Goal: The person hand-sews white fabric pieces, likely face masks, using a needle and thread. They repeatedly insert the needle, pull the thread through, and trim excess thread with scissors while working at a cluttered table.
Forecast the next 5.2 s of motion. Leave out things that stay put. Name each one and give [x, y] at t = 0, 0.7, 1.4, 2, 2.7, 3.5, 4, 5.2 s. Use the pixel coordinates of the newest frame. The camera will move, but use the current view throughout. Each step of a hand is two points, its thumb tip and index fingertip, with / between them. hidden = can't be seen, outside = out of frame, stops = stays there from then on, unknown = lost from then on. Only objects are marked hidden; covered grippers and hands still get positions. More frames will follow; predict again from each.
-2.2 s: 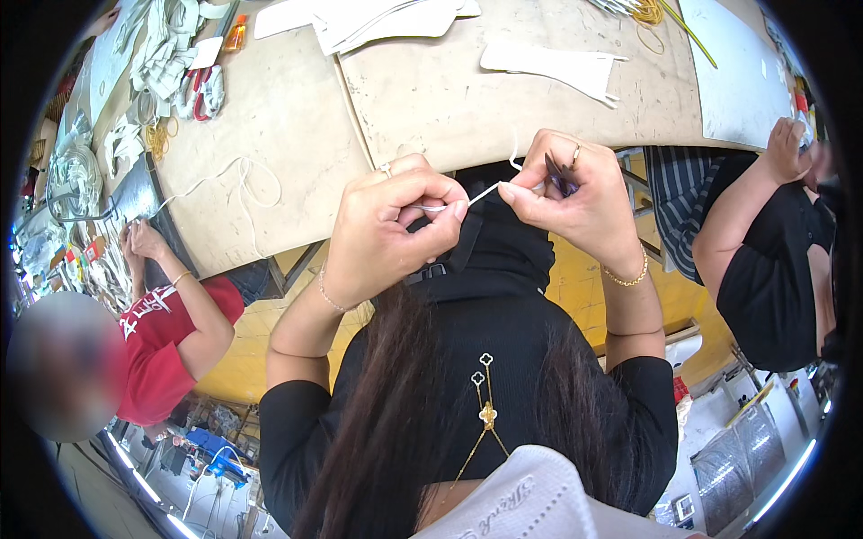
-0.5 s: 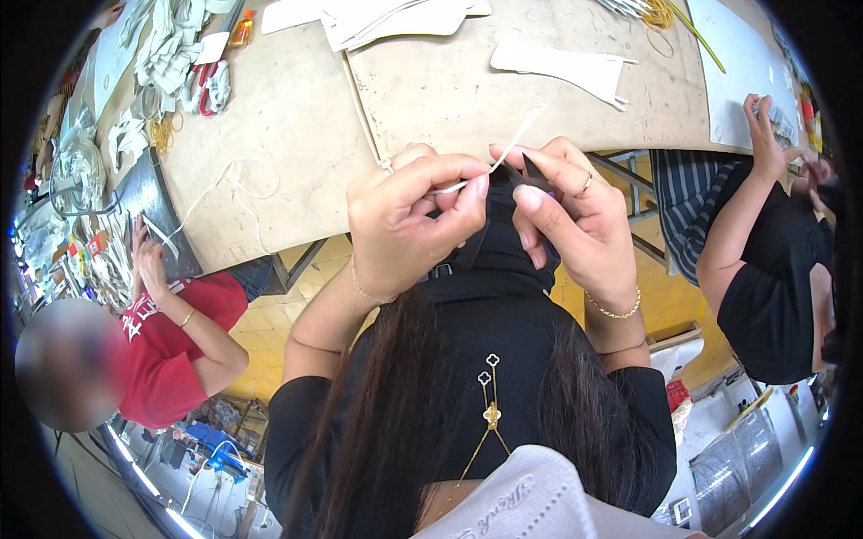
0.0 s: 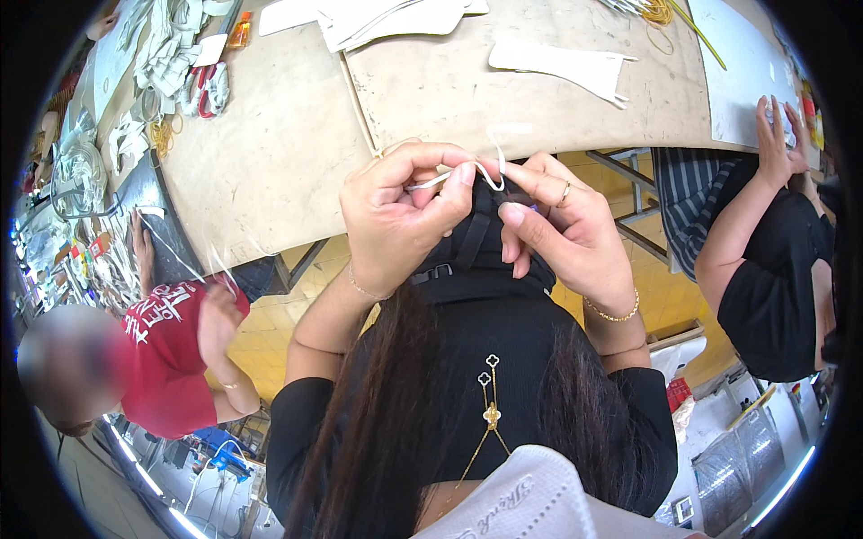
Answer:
purple-handled thread snips: [520, 199] [506, 194] [511, 193] [584, 208] [558, 196] [588, 174] [619, 167] [534, 166]
short white tape strip: [485, 175] [484, 164] [487, 165] [478, 165] [489, 200] [511, 193] [478, 186] [481, 176]
left hand: [465, 171]/[463, 157] [461, 174]/[462, 157] [463, 178]/[468, 161] [456, 176]/[453, 162] [471, 211]/[470, 197] [452, 205]/[455, 208] [377, 206]/[378, 209] [454, 173]/[450, 168]
right hand: [507, 209]/[480, 164] [492, 204]/[472, 164] [496, 202]/[476, 160] [543, 193]/[532, 171] [502, 206]/[499, 195] [534, 191]/[544, 189] [568, 173]/[578, 173] [497, 184]/[499, 169]

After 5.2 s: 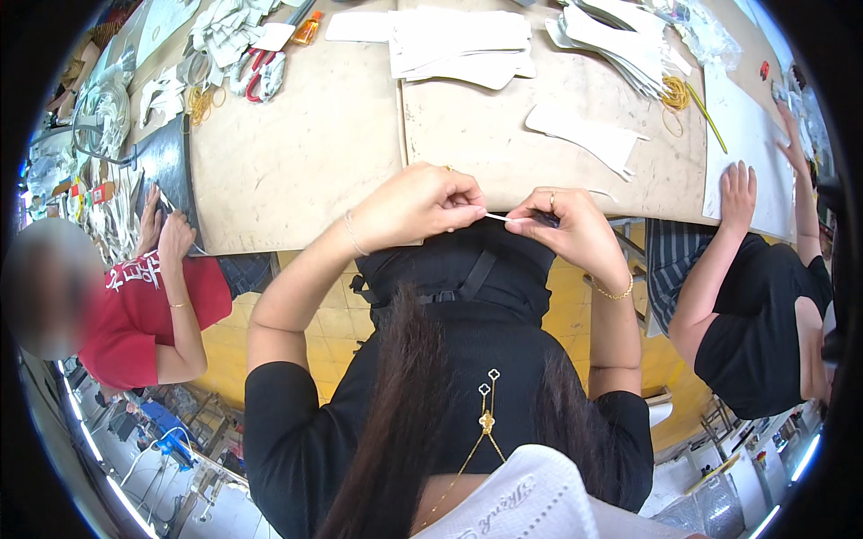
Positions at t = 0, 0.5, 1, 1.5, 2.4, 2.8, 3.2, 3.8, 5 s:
purple-handled thread snips: [545, 217] hidden hidden hidden [477, 144] [533, 172] [534, 177] [531, 170] [572, 180]
short white tape strip: [499, 217] [611, 218] [586, 237] [549, 245] [451, 155] [485, 165] [490, 166] [486, 165] [512, 173]
flared white fabric piece: [465, 70] [464, 69] [491, 73] [488, 177] [464, 173] [475, 176] [482, 178] [479, 175] [493, 183]
left hand: [477, 210]/[472, 205] [421, 41]/[412, 31] [452, 115]/[438, 95] [451, 173]/[448, 146] [447, 189]/[453, 165] [446, 187]/[455, 160] [447, 193]/[469, 157] [451, 187]/[500, 170] [490, 206]/[532, 178]
right hand: [511, 227]/[514, 214] [615, 252]/[617, 238] [621, 254]/[619, 249] [545, 196]/[543, 204] [459, 151]/[470, 156] [505, 174]/[519, 184] [512, 174]/[527, 185] [513, 174]/[525, 179] [555, 181]/[564, 178]

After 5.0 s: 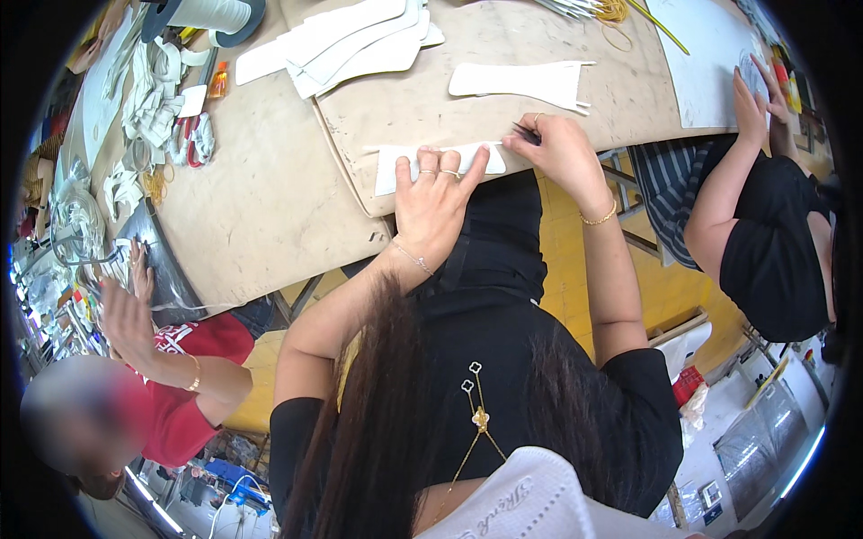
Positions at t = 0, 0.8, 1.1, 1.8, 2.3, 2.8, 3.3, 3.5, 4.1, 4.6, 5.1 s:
purple-handled thread snips: [527, 133] [513, 198] [520, 183] [508, 122] [474, 112] [471, 102] [471, 169] [468, 174] [459, 177] [459, 161] [458, 159]
short white tape strip: [461, 147] [464, 144] [471, 142] [457, 144] [448, 134] [447, 132] [455, 192] [455, 194] [453, 201] [434, 167] [438, 169]
flared white fabric piece: [444, 164] [440, 164] [454, 158] [454, 182] [462, 178] [463, 180] [460, 180] [459, 180] [453, 180] [424, 143] [428, 143]
left hand: [450, 188]/[483, 146] [446, 176]/[488, 139] [434, 162]/[457, 131] [434, 167]/[450, 136] [437, 172]/[447, 142] [435, 172]/[447, 146] [436, 164]/[446, 141] [437, 166]/[443, 142] [426, 165]/[449, 134] [398, 149]/[406, 116] [414, 159]/[425, 131]
right hand: [509, 140]/[518, 134] [518, 193]/[500, 169] [526, 178]/[505, 150] [482, 119]/[493, 113] [469, 117]/[476, 104] [451, 107]/[453, 96] [470, 165]/[459, 140] [470, 168]/[457, 139] [466, 168]/[459, 149] [458, 153]/[442, 137] [468, 151]/[443, 136]

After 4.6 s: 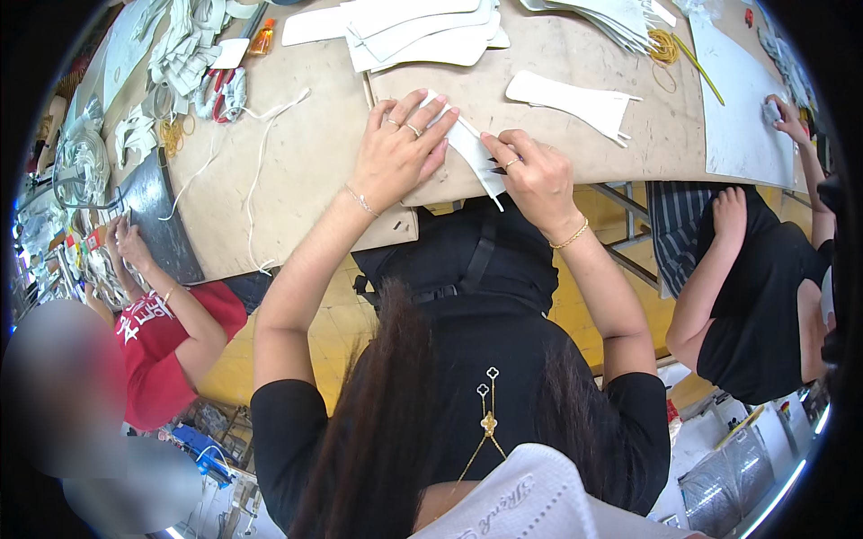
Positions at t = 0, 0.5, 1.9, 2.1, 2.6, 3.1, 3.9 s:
purple-handled thread snips: [499, 166] [497, 163] [476, 154] [501, 160] [434, 55] hidden hidden
flared white fabric piece: [465, 141] [469, 141] [446, 117] [452, 125] [460, 131] stops
long white tape strip: hidden hidden outside outside [503, 174] [572, 203] [558, 251]
left hand: [438, 142]/[454, 111] [451, 155]/[470, 129] outside outside [558, 320]/[545, 307] [407, 86]/[417, 83] [585, 49]/[585, 53]
right hand: [499, 158]/[487, 138] [508, 157]/[487, 138] [467, 150]/[459, 123] [482, 151]/[478, 129] [379, 21]/[375, 37] [645, 359]/[647, 362] [639, 401]/[640, 404]

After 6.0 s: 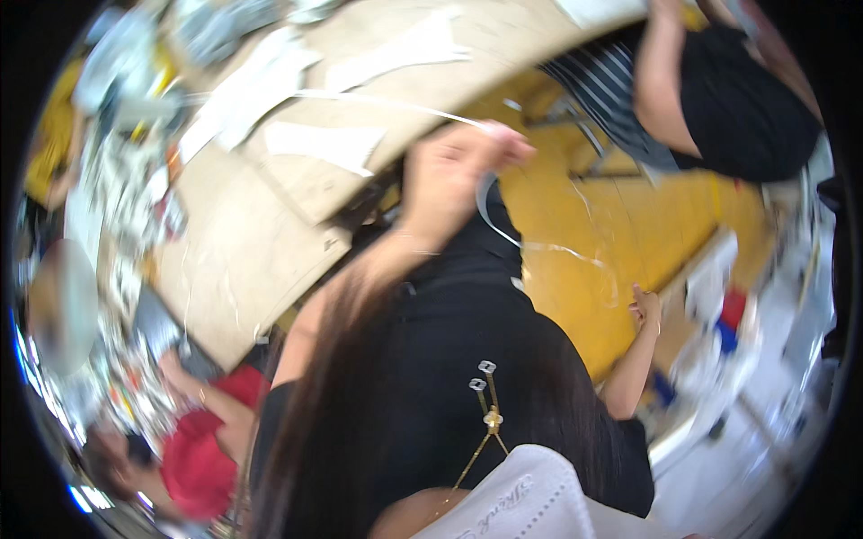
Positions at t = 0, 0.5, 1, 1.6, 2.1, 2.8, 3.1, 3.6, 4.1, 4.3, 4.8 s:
purple-handled thread snips: hidden [202, 55] [185, 84] [212, 105] [262, 99] [356, 100] [358, 110] [365, 106] [402, 102] [400, 104] [413, 94]
flared white fabric piece: [321, 141] [321, 141] [321, 141] [321, 141] [321, 141] [316, 157] [314, 158] [318, 158] [322, 161] [321, 161] [312, 159]
long white tape strip: [483, 189] [366, 115] [347, 119] [340, 128] [401, 146] [407, 149] [406, 143] [408, 142] [380, 129] [381, 131] [399, 132]
left hand: [437, 125]/[456, 128] [506, 178]/[504, 175] [514, 175]/[513, 169] [514, 172]/[500, 173] [483, 204]/[482, 195] [350, 172]/[334, 154] [351, 171]/[335, 155] [352, 179]/[345, 158] [358, 184]/[346, 142] [365, 184]/[357, 140] [362, 152]/[353, 137]
right hand: [636, 294]/[635, 305] [212, 49]/[193, 67] [190, 76]/[184, 89] [215, 120]/[226, 107] unknown

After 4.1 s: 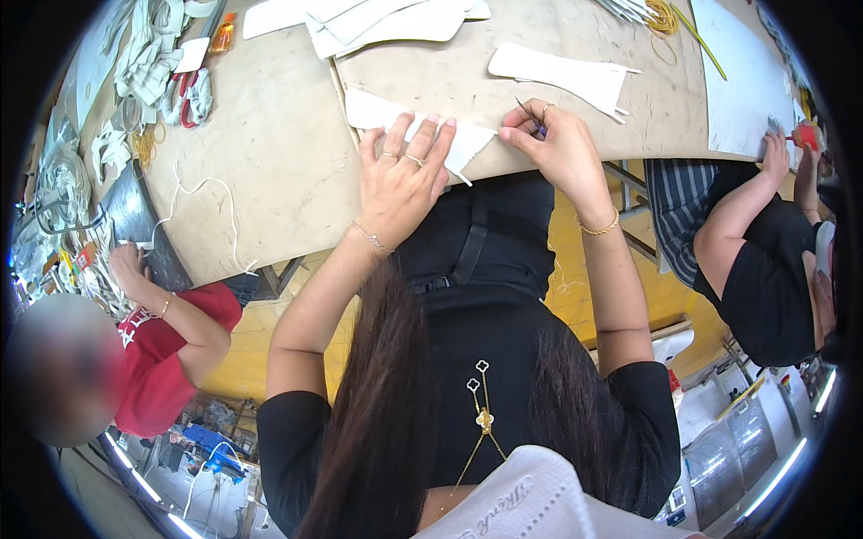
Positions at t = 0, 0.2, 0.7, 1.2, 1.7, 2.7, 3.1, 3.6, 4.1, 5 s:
purple-handled thread snips: [533, 120] [529, 120] [555, 127] [511, 175] [542, 157] [635, 172] [651, 182] [642, 142] [523, 104] [418, 43]
flared white fabric piece: [417, 129] [417, 130] [414, 128] [436, 167] [448, 169] [540, 79] [546, 84] [570, 69] stops
long white tape strip: [494, 131] [494, 133] [517, 152] [496, 156] [609, 249] [614, 194] [614, 173] [586, 136] [430, 85] [502, 124]
left hand: [436, 168]/[453, 124] [443, 171]/[466, 129] [467, 147]/[467, 126] [469, 157]/[458, 156] [479, 161]/[468, 154] [525, 84]/[534, 57] [517, 86]/[511, 72] [581, 155]/[584, 136] [464, 100]/[462, 96] outside
right hand: [502, 130]/[512, 125] [502, 132]/[511, 124] [522, 134]/[547, 106] [507, 180]/[519, 153] [539, 154]/[548, 140] [614, 162]/[628, 133] [630, 181]/[646, 138] [604, 137]/[625, 68] [474, 111]/[459, 83] [398, 44]/[394, 35]

